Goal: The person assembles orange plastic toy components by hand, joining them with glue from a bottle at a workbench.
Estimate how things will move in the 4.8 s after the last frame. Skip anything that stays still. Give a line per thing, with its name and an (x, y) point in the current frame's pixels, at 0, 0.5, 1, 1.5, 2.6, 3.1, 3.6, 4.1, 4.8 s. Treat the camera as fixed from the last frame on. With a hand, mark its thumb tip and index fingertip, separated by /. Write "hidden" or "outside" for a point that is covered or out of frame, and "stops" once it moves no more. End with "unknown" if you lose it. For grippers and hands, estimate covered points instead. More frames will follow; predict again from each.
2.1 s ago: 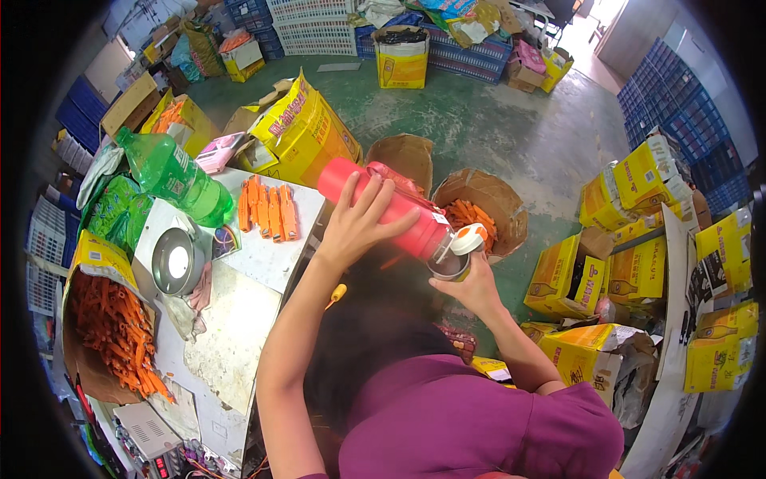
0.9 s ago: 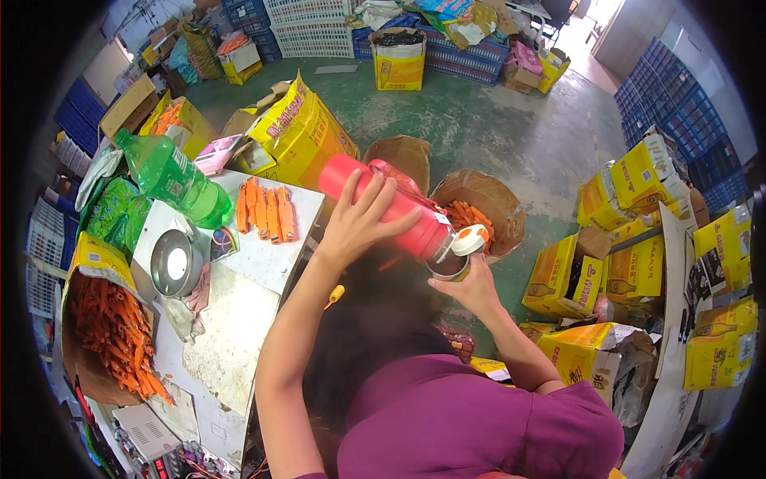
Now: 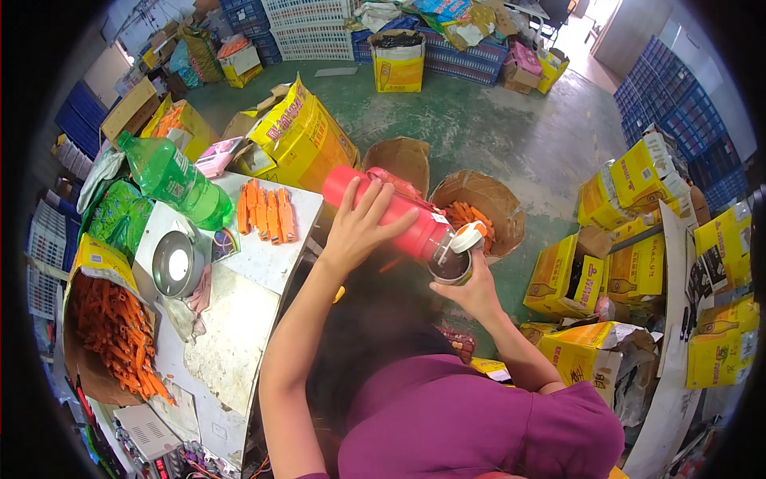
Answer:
red thermos with flip lid: (391, 217) (392, 223) (398, 228) (405, 244) (404, 265) (405, 268) (406, 269) (420, 291) (395, 288)
dark steel cup: (450, 267) (451, 266) (453, 265) (480, 256) (486, 253) (486, 252) (492, 250) (568, 240) (673, 323)
left hand: (388, 224)/(414, 208) (384, 231)/(405, 210) (394, 247)/(399, 208) (428, 268)/(388, 228) (426, 283)/(387, 249) (422, 281)/(382, 247) (421, 285)/(387, 251) (433, 303)/(402, 268) (414, 303)/(383, 267)
right hand: (435, 285)/(464, 242) (435, 290)/(464, 242) (437, 290)/(462, 240) (459, 280)/(488, 234) (465, 274)/(497, 232) (466, 273)/(496, 231) (471, 272)/(502, 230) (545, 249)/(577, 230) (666, 312)/(677, 332)

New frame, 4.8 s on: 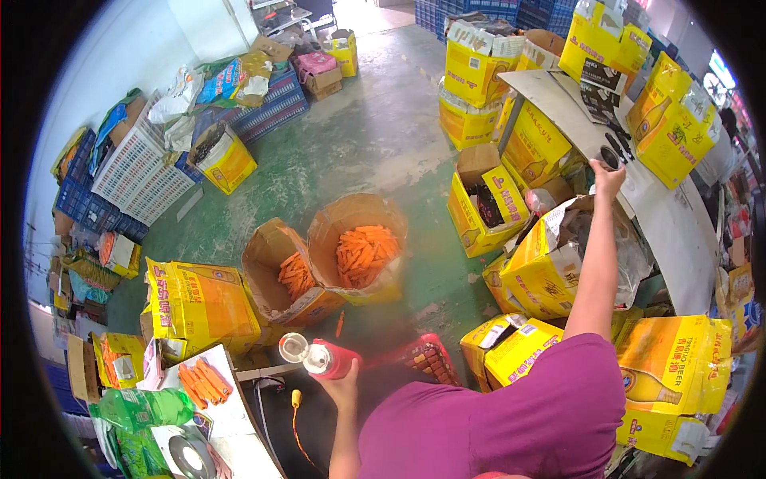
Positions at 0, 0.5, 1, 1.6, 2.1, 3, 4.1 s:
red thermos with flip lid: (332, 360) (316, 363) (325, 347) (354, 337) (358, 339) (334, 324) (520, 132)
dark steel cup: (607, 159) (633, 186) hidden hidden hidden hidden (634, 179)
left hand: (355, 360)/(310, 354) (348, 357)/(298, 355) (355, 350)/(309, 342) (376, 355)/(332, 329) (377, 358)/(327, 333) (352, 359)/(293, 339) (342, 344)/(288, 309)
right hand: (591, 158)/(619, 162) (620, 182)/(644, 192) (533, 182)/(532, 169) (313, 308)/(309, 312) (333, 377)/(319, 350) (312, 335)/(298, 329) (501, 142)/(534, 116)

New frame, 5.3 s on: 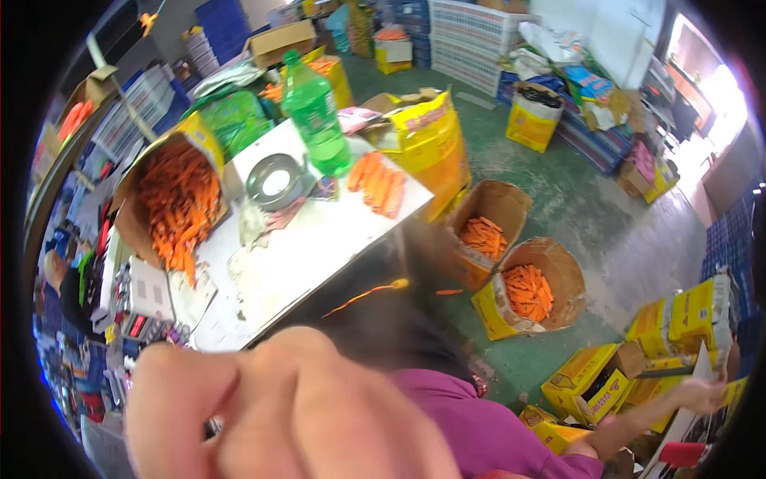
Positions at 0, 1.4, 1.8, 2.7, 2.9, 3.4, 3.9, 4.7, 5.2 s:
yellow plug on twisted wire: (399, 284) (399, 284) (399, 284) (411, 287) (408, 278) (289, 272) (325, 230) (328, 235) (321, 234)
orange plastic toy part: hidden (144, 238) (144, 238) (188, 271) (186, 253) (206, 238) (273, 197) stops
orange plastic toy part: hidden hidden hidden hidden hidden hidden hidden (184, 248) (246, 316)
left hand: outside (74, 254)/(60, 250) (81, 366)/(71, 306) (194, 286)/(195, 274) (210, 274)/(208, 267) (253, 260)/(246, 254) (233, 267)/(222, 255) (182, 247)/(178, 241) (238, 313)/(248, 301)
right hand: (721, 376)/(725, 376) (151, 157)/(137, 158) (342, 148)/(278, 206) (407, 273)/(406, 277) (399, 270)/(403, 262) (272, 280)/(278, 266) (311, 227)/(323, 226) (312, 234)/(326, 233) (305, 233)/(321, 234)

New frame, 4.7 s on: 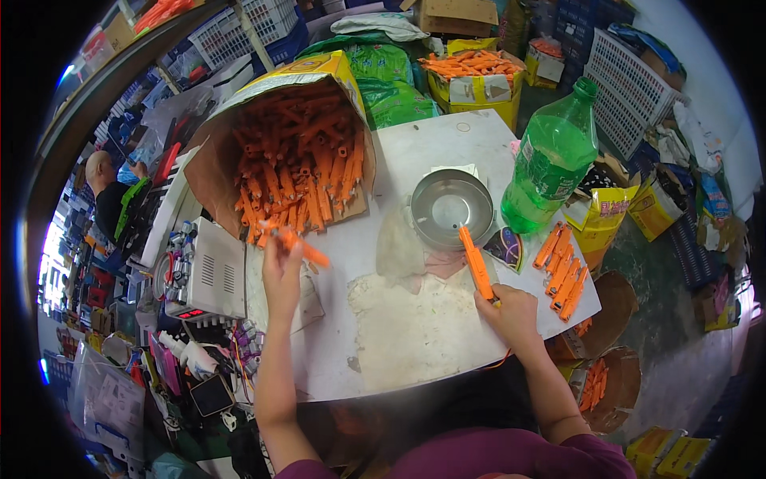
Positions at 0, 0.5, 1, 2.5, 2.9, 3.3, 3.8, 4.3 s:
yellow plug on twisted wire: (494, 304) (488, 301) (566, 338) (496, 303) (485, 301) (483, 298) (484, 298) (496, 309)
orange plastic toy part: (475, 262) (473, 265) (612, 289) hidden hidden hidden hidden hidden
orange plastic toy part: (298, 244) (363, 360) (352, 363) (476, 264) (468, 264) (467, 261) (468, 260) (502, 239)
left hand: (297, 244)/(290, 228) (355, 356)/(368, 339) (344, 364)/(355, 341) (411, 187)/(408, 193) (414, 179)/(413, 185) (404, 209)/(399, 193) (304, 363)/(303, 326) outside
right hand: (479, 297)/(491, 297) (473, 292)/(484, 295) (580, 315)/(561, 317) (477, 295)/(489, 300) (471, 294)/(484, 299) (468, 292)/(481, 296) (471, 290)/(482, 294) (502, 272)/(487, 282)

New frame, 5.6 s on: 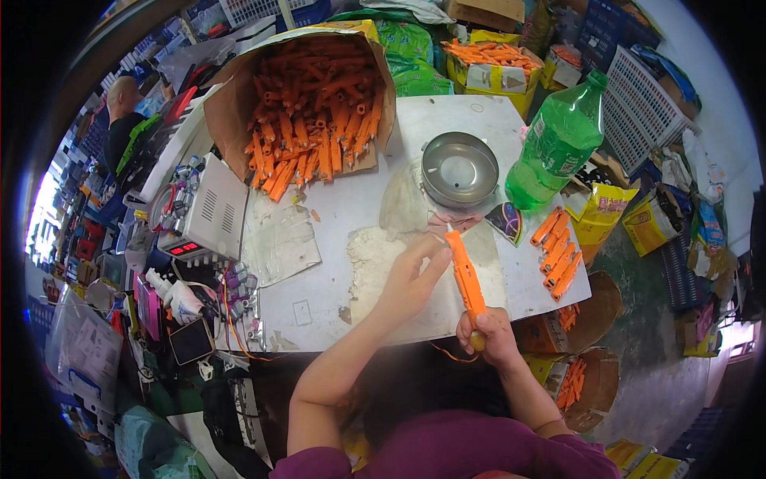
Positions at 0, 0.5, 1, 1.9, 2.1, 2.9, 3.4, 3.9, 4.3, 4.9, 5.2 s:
yellow plug on twisted wire: (478, 340) (475, 347) (492, 338) (463, 334) (481, 326) (532, 387) (580, 445) (547, 424) (567, 437) (500, 354) (480, 330)
orange plastic toy part: (464, 274) (455, 285) (470, 291) (436, 329) (438, 330) (440, 316) (464, 322) (319, 385) hidden hidden hidden
orange plastic toy part: hidden hidden hidden hidden hidden hidden hidden hidden hidden (334, 167) (340, 193)
left hand: (448, 254)/(446, 264) (436, 260)/(426, 268) (425, 282)/(426, 292) (441, 332)/(439, 318) (437, 329)/(439, 321) (441, 323)/(444, 305) (457, 328)/(453, 301) (328, 398)/(318, 365) (341, 312)/(342, 280) (339, 191)/(327, 175) (334, 202)/(319, 196)
right hand: (479, 316)/(467, 338) (472, 313)/(464, 346) (496, 310)/(489, 341) (447, 337)/(442, 324) (463, 331)/(466, 313) (445, 331)/(467, 317) (631, 468)/(648, 471) (644, 405)/(632, 438) (624, 460)/(643, 460) (567, 398)/(555, 392) (468, 329)/(472, 326)

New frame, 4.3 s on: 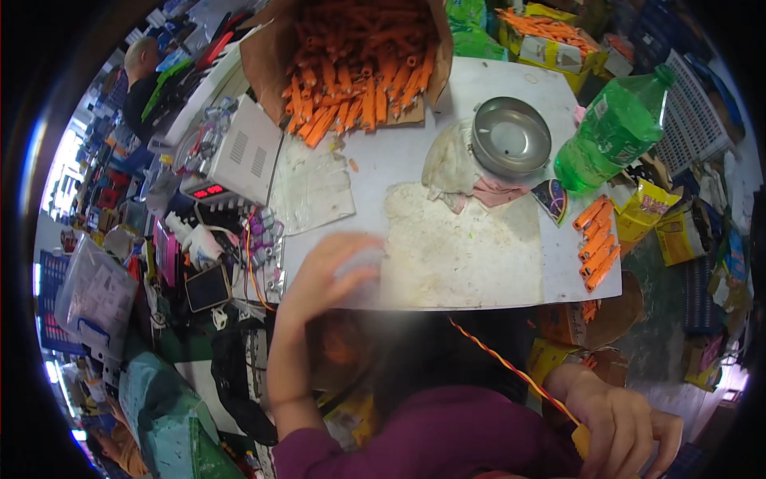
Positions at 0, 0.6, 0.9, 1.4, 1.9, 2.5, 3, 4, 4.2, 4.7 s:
yellow plug on twisted wire: (582, 441) (526, 338) (507, 308) (503, 303) (478, 283) (511, 258) (529, 233) stops
orange plastic toy part: hidden hidden (360, 140) (376, 168) (443, 235) (497, 205) (517, 190) (524, 193) (517, 191) (524, 194)
orange plastic toy part: hidden (376, 116) (380, 144) (410, 163) stops
left hand: (367, 270)/(372, 237) (375, 145)/(364, 127) (369, 156)/(354, 148) (380, 182)/(376, 169) (460, 244)/(449, 212) (428, 249)/(399, 194) outside/(178, 384) outside outside outside/(194, 471)
right hand: (627, 477)/outside (584, 397)/(574, 388) (496, 305)/(500, 302) (484, 301)/(488, 296) (452, 279)/(474, 269) (491, 246)/(503, 246) (518, 221)/(528, 229) stops

